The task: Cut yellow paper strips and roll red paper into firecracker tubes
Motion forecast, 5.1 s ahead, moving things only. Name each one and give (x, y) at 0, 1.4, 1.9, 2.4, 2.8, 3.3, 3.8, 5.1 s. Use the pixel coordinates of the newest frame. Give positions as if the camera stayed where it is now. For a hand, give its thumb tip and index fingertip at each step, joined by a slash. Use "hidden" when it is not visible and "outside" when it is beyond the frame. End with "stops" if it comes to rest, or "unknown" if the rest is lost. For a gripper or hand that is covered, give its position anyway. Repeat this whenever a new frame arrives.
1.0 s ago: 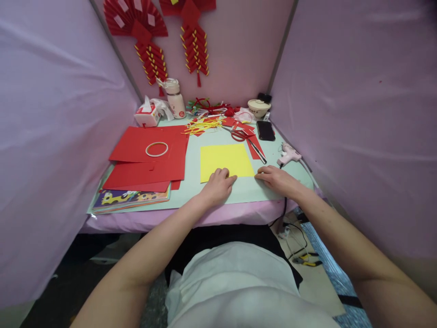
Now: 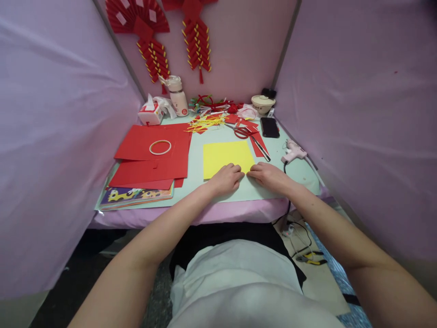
left hand: (238, 180)/(244, 179) (220, 182)/(223, 182) (199, 187)/(205, 185) (205, 182)/(212, 179) (227, 178)/(229, 180) (217, 181)/(219, 183) (202, 186)/(205, 187) (241, 199)/(237, 178)
right hand: (255, 176)/(247, 178) (256, 179)/(245, 177) (256, 179)/(245, 177) (252, 176)/(242, 175) (241, 176)/(231, 179) (249, 176)/(241, 179) (265, 177)/(256, 178) (270, 156)/(271, 156)

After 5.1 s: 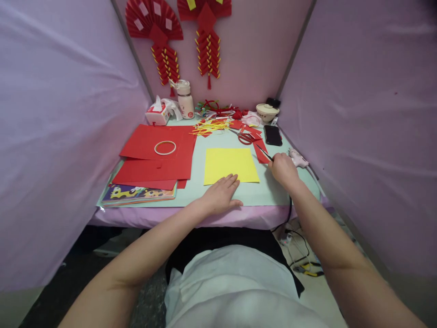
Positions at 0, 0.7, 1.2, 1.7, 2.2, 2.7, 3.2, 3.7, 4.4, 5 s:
slim black craft knife: (267, 156) (269, 189) (269, 190) (267, 190) (267, 190) (268, 191) (268, 192) (265, 191) (264, 192) (260, 191)
left hand: (243, 203)/(239, 182) (254, 207)/(257, 182) unknown
right hand: (273, 162)/(273, 162) (281, 197)/(275, 189) (284, 199)/(277, 191) (282, 200)/(273, 193) (282, 199)/(273, 192) (286, 204)/(272, 194) (285, 204)/(270, 195) (284, 203)/(271, 194) (280, 203)/(267, 196) (276, 203)/(266, 195)

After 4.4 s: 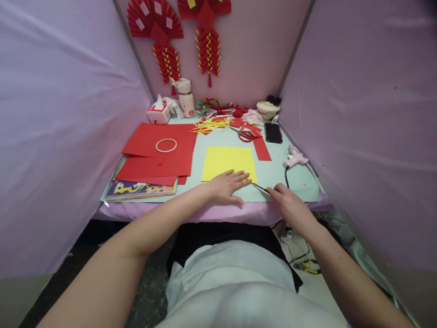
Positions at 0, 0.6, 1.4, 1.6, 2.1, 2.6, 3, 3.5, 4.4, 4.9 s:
slim black craft knife: (262, 189) (259, 188) (256, 187) (256, 187) (255, 187) (253, 187) (251, 185) (249, 187) (249, 185) (245, 185)
right hand: (278, 199)/(266, 192) (275, 199)/(265, 191) (268, 196)/(261, 192) (266, 194)/(260, 191) (268, 194)/(260, 191) (263, 193)/(257, 190) (262, 191)/(256, 191) (259, 192)/(254, 192) (261, 191)/(255, 190) (256, 191)/(251, 191)

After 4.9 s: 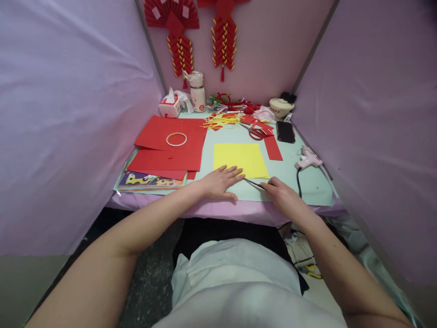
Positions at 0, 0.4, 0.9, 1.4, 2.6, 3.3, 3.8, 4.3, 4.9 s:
slim black craft knife: (255, 184) (255, 185) (252, 183) (251, 183) (249, 182) (246, 184) (244, 184) (240, 182) (240, 184)
left hand: (239, 202)/(246, 176) (234, 203)/(242, 175) (230, 205)/(238, 177) (230, 205)/(239, 177) unknown
right hand: (267, 191)/(260, 190) (266, 191)/(260, 191) (268, 189)/(258, 188) (268, 191)/(258, 189) (263, 189)/(255, 186) (258, 190)/(251, 190) (259, 191)/(251, 190) (254, 189)/(246, 188) (255, 191)/(247, 192)

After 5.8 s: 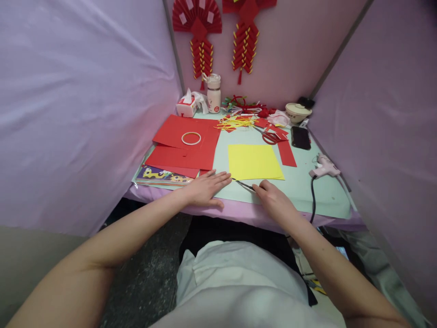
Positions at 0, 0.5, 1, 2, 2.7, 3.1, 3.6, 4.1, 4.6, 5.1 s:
slim black craft knife: (246, 186) (244, 188) (243, 187) (242, 189) (297, 177) (285, 172) (290, 161) (293, 154) (295, 149) (296, 143)
thin yellow paper strip: hidden hidden hidden hidden (256, 178) (254, 182) (252, 160) (237, 107) (237, 116) hidden
left hand: (225, 206)/(234, 180) (225, 206)/(233, 180) (227, 201)/(235, 176) (228, 198)/(240, 181) (239, 183)/(239, 177) (241, 179)/(239, 178) (240, 161)/(241, 163) (232, 110)/(231, 111) (229, 122)/(230, 118) (246, 180)/(241, 160)
right hand: (262, 194)/(253, 192) (262, 196)/(254, 197) (260, 195)/(251, 193) (259, 196)/(250, 195) (290, 190)/(291, 184) (285, 181)/(283, 184) (285, 173)/(283, 174) (283, 177)/(280, 176) (285, 176)/(282, 175) (288, 162)/(289, 157)

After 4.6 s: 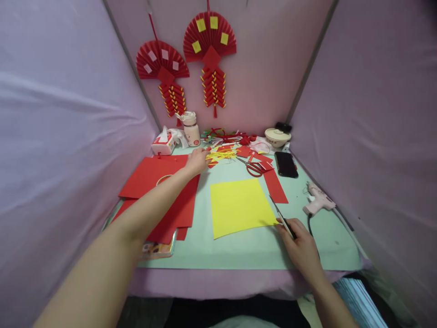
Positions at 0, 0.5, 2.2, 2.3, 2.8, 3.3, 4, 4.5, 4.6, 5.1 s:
yellow paper sheet: (240, 206) (242, 204) (156, 176) stops
slim black craft knife: (283, 220) (284, 210) (275, 159) (271, 156) (262, 151) (253, 151) stops
small red paper rectangle with white tape edges: hidden hidden hidden hidden hidden (258, 156) (236, 179) (227, 187) (227, 189) (226, 193)
left hand: (210, 161)/(210, 155) (235, 236)/(228, 204) (129, 186)/(131, 180) (131, 183)/(128, 177) (236, 211)/(241, 205) (240, 222)/(247, 217) (226, 191)/(226, 193) (219, 187)/(222, 189) (215, 185)/(223, 189) (223, 190)/(220, 194)
right hand: (279, 225)/(276, 221) (279, 206)/(280, 196) (278, 166)/(277, 164) (275, 163)/(276, 162) (269, 160)/(271, 158) (265, 164)/(264, 168) (242, 176)/(243, 182) (239, 186)/(233, 184) (239, 187)/(231, 184) (235, 187)/(235, 186)

